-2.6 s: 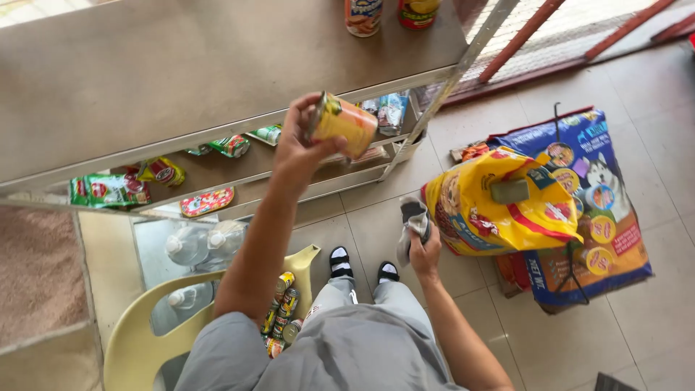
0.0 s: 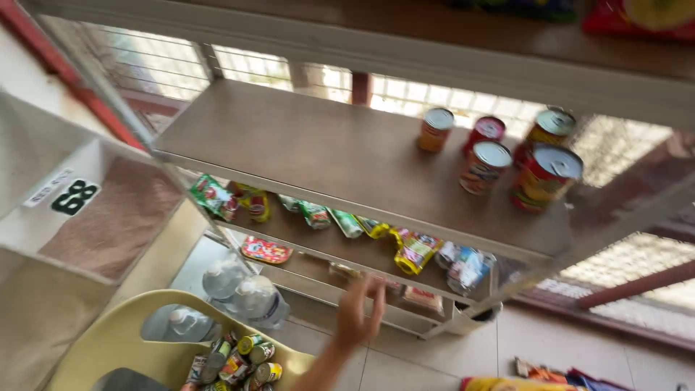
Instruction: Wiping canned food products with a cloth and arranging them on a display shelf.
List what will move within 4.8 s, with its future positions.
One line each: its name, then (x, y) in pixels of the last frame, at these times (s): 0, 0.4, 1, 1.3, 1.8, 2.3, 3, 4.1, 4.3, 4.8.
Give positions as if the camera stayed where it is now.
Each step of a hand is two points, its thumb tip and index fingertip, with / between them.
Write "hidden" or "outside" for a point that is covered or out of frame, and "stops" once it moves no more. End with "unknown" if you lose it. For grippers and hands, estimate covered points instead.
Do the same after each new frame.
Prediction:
red and orange beef loaf can: hidden hidden (153, 348) (153, 348) (158, 347) outside outside outside outside outside
left hand: (383, 294)/(383, 289) outside (198, 371)/(182, 374) (212, 339)/(189, 353) (214, 336)/(202, 355) outside (286, 388)/outside outside outside outside

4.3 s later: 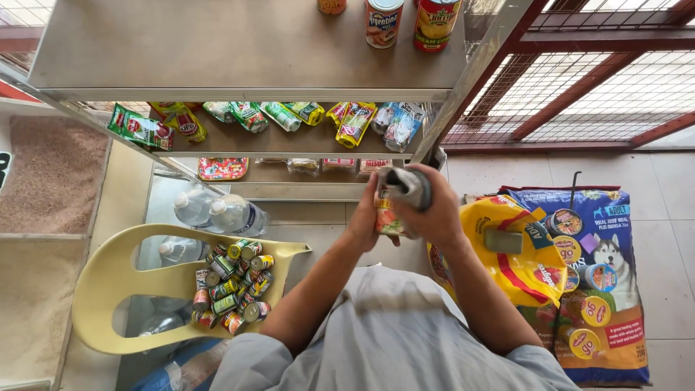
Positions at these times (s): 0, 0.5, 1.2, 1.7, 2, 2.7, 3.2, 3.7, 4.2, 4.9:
red and orange beef loaf can: (390, 212) (349, 191) (292, 181) (293, 186) (319, 196) (379, 218) (399, 226) (352, 223) (310, 220) hidden
gray and white cloth: (407, 188) (387, 166) (325, 180) (328, 185) (316, 180) (390, 185) (403, 198) (379, 204) (323, 188) (289, 183)
left hand: (367, 172)/(407, 197) (350, 163)/(379, 184) (325, 169)/(355, 181) (332, 160)/(350, 181) (325, 175)/(346, 193) (373, 194)/(384, 195) (373, 192)/(399, 197) (352, 198)/(383, 198) (311, 188)/(343, 198) (310, 164)/(335, 185)
right hand: (389, 202)/(406, 167) (370, 174)/(388, 150) (299, 205)/(336, 159) (312, 197)/(339, 167) (292, 205)/(329, 160) (378, 198)/(394, 170) (389, 220)/(402, 177) (362, 235)/(384, 173) (321, 202)/(322, 164) (279, 201)/(297, 159)

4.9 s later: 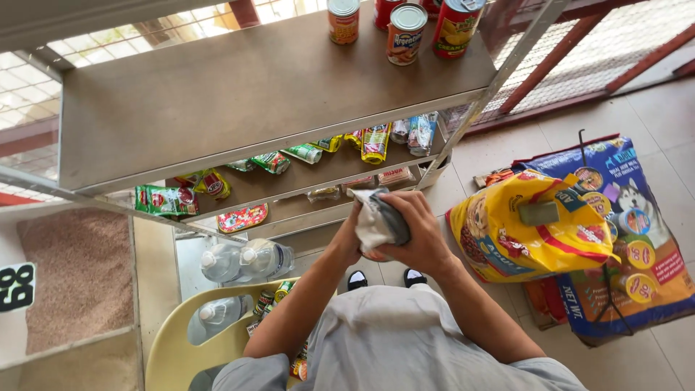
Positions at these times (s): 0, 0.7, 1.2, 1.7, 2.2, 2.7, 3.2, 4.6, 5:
gray and white cloth: (379, 220) (403, 224) (418, 221) (460, 215) (493, 215) (512, 221) (535, 228) (439, 253) (438, 263)
left hand: (364, 191)/(387, 205) (406, 256)/(409, 215) (412, 236)/(413, 188) (449, 237)/(446, 182) (485, 243)/(478, 193) (515, 234)/(497, 189) (502, 242)/(480, 195) (429, 269)/(441, 213) (427, 269)/(444, 220)
right hand: (371, 241)/(382, 194) (399, 241)/(409, 215) (415, 246)/(426, 218) (458, 239)/(460, 209) (492, 244)/(494, 210) (531, 249)/(511, 217) (553, 259)/(523, 228) (432, 266)/(440, 248) (428, 274)/(438, 260)

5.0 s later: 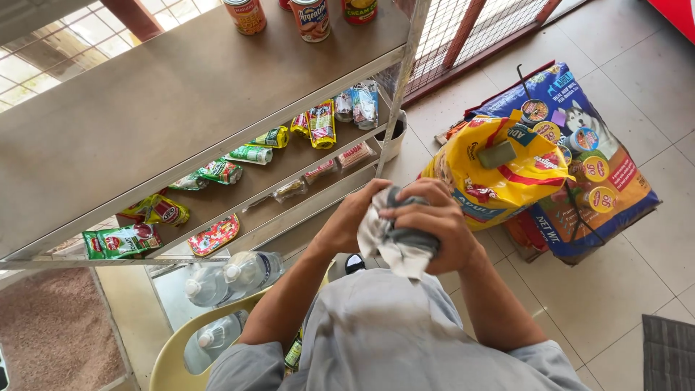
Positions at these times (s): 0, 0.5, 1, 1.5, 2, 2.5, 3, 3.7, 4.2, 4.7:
red and orange beef loaf can: hidden (382, 210) (399, 191) (416, 173) (433, 155) (462, 163) (454, 155) (444, 144) (414, 130) hidden
gray and white cloth: (396, 232) (418, 226) (433, 189) (447, 186) (477, 165) (495, 140) (477, 134) (483, 138) (490, 120) (452, 144)
left hand: (393, 241)/(397, 189) (393, 244)/(400, 191) (428, 222)/(423, 170) (440, 196)/(432, 145) (454, 187)/(447, 135) (479, 180)/(470, 131) (474, 168)/(468, 125) (462, 161)/(445, 120) (436, 136)/(399, 126) (464, 154)/(425, 122)
right hand: (389, 246)/(396, 229) (415, 245)/(412, 224) (430, 206)/(433, 187) (446, 202)/(451, 184) (472, 177)/(472, 163) (492, 155)/(490, 142) (480, 144)/(478, 133) (482, 145)/(481, 134) (501, 116)/(486, 115) (461, 164)/(446, 147)

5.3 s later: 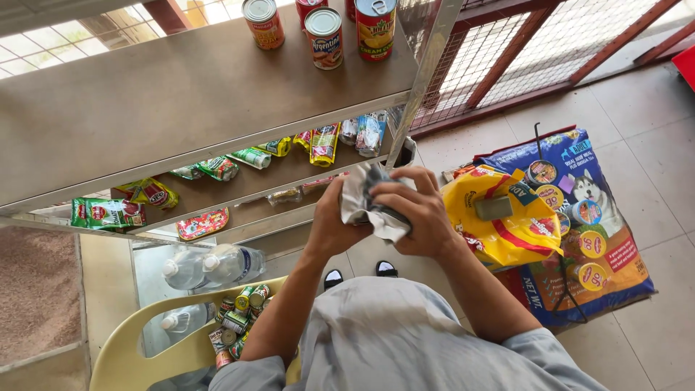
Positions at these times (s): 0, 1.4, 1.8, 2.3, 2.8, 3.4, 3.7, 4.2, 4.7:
red and orange beef loaf can: hidden hidden hidden (303, 210) (311, 213) (328, 224) (327, 202) (397, 202) (404, 203)
gray and white cloth: (374, 202) (286, 225) (281, 229) (310, 233) (323, 231) (336, 215) (341, 222) (439, 207) (450, 212)
left hand: (381, 217)/(364, 181) (313, 244)/(307, 189) (305, 243)/(307, 198) (323, 247)/(321, 200) (327, 248)/(328, 200) (341, 249)/(340, 209) (346, 236)/(346, 189) (424, 231)/(415, 185) (407, 179)/(425, 179)
right hand: (372, 220)/(367, 204) (272, 241)/(285, 236) (270, 240)/(282, 240) (294, 239)/(310, 239) (310, 232)/(324, 234) (325, 220)/(336, 220) (329, 230)/(341, 230) (435, 210)/(432, 210) (443, 263)/(443, 202)

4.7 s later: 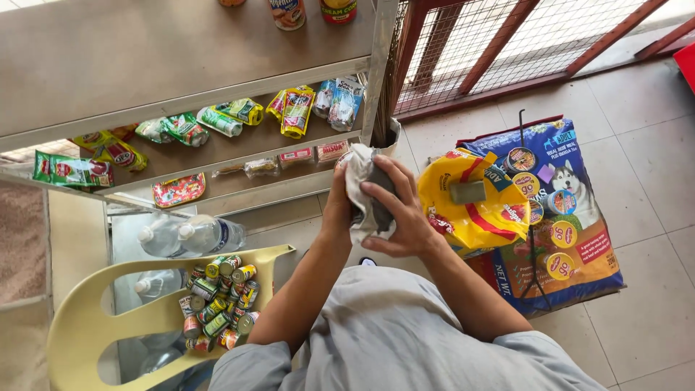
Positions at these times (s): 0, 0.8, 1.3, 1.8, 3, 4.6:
red and orange beef loaf can: (341, 186) (354, 189) (313, 211) hidden (348, 210) (248, 32)
gray and white cloth: (367, 192) (388, 190) (315, 187) (280, 187) (361, 185) (389, 236)
left hand: (345, 161)/(367, 164) (346, 178)/(356, 169) (302, 160)/(328, 152) (280, 154)/(311, 161) (316, 176)/(352, 180) (261, 42)/outside
right hand: (356, 243)/(362, 182) (368, 201)/(385, 168) (294, 191)/(308, 161) (263, 198)/(281, 162) (344, 193)/(359, 160) (390, 222)/(400, 231)

